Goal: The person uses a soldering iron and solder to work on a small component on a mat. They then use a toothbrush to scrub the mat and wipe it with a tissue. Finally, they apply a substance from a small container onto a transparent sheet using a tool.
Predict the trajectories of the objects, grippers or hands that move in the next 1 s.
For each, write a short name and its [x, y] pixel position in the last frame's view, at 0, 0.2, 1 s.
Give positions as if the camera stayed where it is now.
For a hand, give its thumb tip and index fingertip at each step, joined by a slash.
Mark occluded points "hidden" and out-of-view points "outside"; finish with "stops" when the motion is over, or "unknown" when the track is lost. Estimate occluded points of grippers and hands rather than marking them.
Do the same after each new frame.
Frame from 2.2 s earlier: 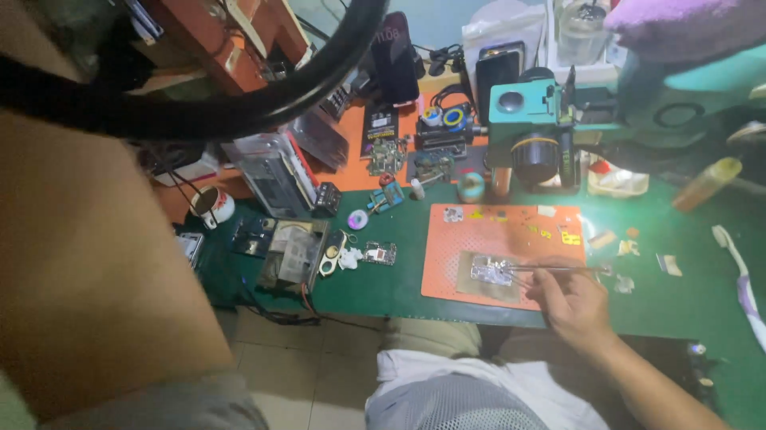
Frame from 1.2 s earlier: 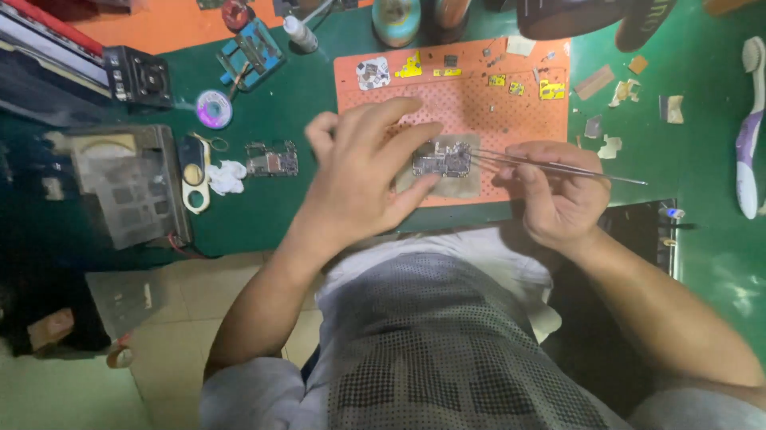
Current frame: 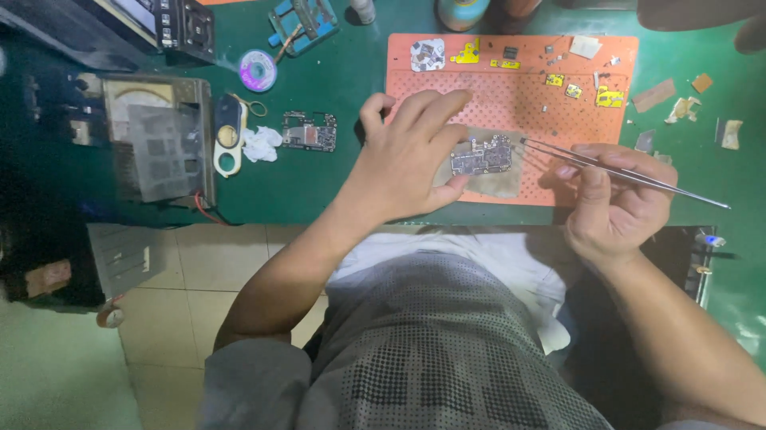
metal tweezers: [622, 173] [624, 178] [503, 214]
dark phone circuit board: [481, 155] [452, 146] [350, 86]
tiny dark chip: [524, 141] [523, 144] [488, 158]
left hand: [466, 177]/[461, 139] [437, 171]/[427, 130] [440, 176]/[438, 147]
right hand: [591, 167]/[613, 163] [590, 170]/[610, 165] [512, 224]/[494, 220]

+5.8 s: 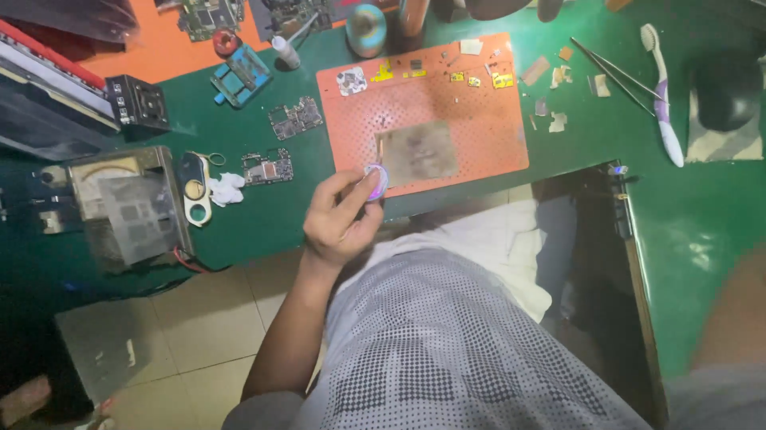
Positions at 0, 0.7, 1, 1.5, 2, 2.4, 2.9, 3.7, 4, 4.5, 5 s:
purple-labelled solder wick spool: [375, 182] [417, 189] stops
corded soldering iron: hidden [481, 177] [465, 170] [455, 165] [453, 162] [450, 157] [452, 162] stops
left hand: [368, 191]/[376, 177] [413, 194]/[416, 188] [411, 195]/[417, 184] [407, 191]/[416, 183] [409, 192]/[416, 183] [412, 194]/[415, 185] stops
right hand: [720, 168]/[715, 146] [467, 182]/[462, 167] [449, 174]/[449, 160] [442, 171]/[436, 158] [440, 169]/[433, 155] [433, 160]/[429, 149] [440, 169]/[428, 156] [445, 177]/[433, 160] [445, 175]/[433, 161] stops

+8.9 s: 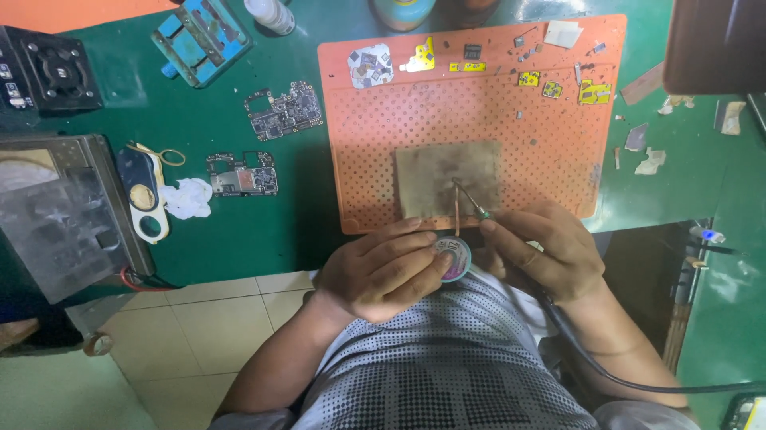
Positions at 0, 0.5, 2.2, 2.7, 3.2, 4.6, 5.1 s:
purple-labelled solder wick spool: [450, 258] [451, 255] [135, 122] stops
purple and white toothbrush: hidden hidden outside outside outside hidden [506, 233]
left hand: [446, 268]/[452, 262] [448, 271]/[454, 261] [282, 260]/[296, 252] [305, 252]/[322, 243] [343, 237]/[357, 230] [350, 230]/[357, 224] [435, 237]/[435, 228]

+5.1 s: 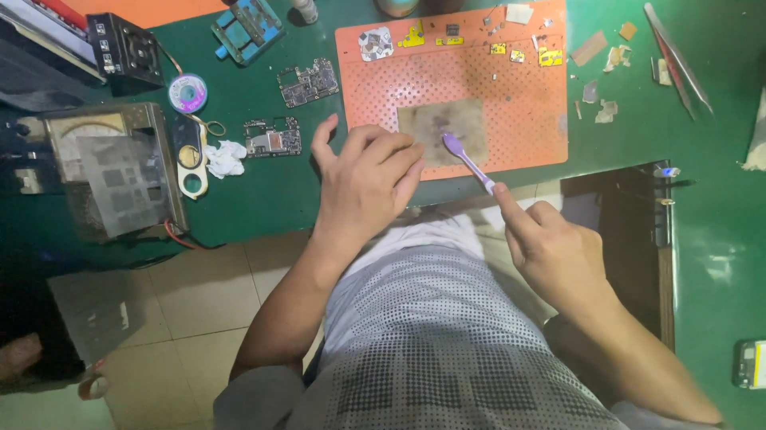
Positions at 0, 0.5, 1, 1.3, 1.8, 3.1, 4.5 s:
purple and white toothbrush: [482, 178] [505, 170] [526, 177] [496, 176] [477, 171] [476, 186] [477, 169]
left hand: [420, 158]/[421, 154] [429, 149]/[424, 149] [465, 141]/[446, 139] [437, 157]/[428, 147] [430, 157]/[426, 146] [432, 161]/[429, 152] [420, 143]/[422, 144]
right hand: [514, 215]/[495, 192] [526, 204]/[512, 179] [545, 220]/[539, 194] [520, 218]/[510, 193] [513, 212]/[494, 189] [504, 229]/[490, 194] [504, 213]/[488, 184]

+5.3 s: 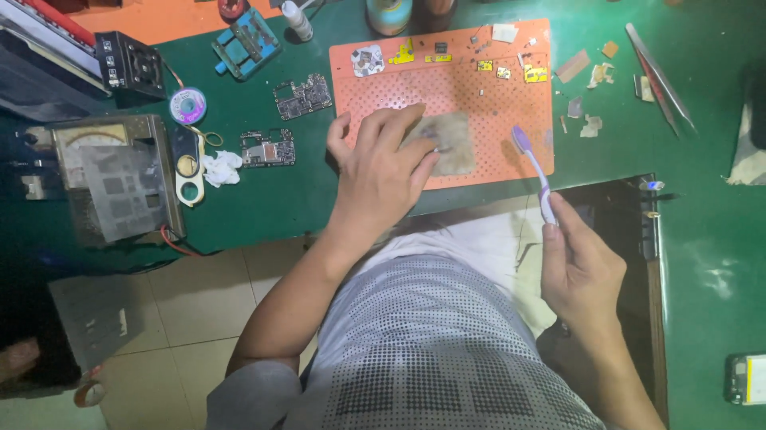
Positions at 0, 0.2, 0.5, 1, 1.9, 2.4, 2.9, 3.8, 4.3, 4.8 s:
purple and white toothbrush: [542, 182] [523, 182] [488, 192] [466, 195] hidden hidden [686, 61] [465, 190] [481, 181] [472, 194]
left hand: [435, 153]/[427, 151] [434, 147]/[427, 151] [430, 167]/[415, 161] [422, 170]/[410, 165] [424, 170]/[420, 164] [429, 170]/[422, 164] [430, 169]/[421, 174] [422, 176]/[421, 170] [420, 177]/[418, 178] [418, 178]/[416, 178]
right hand: [554, 226]/[556, 197] [535, 228]/[534, 200] [506, 232]/[498, 204] [493, 230]/[473, 206] unknown

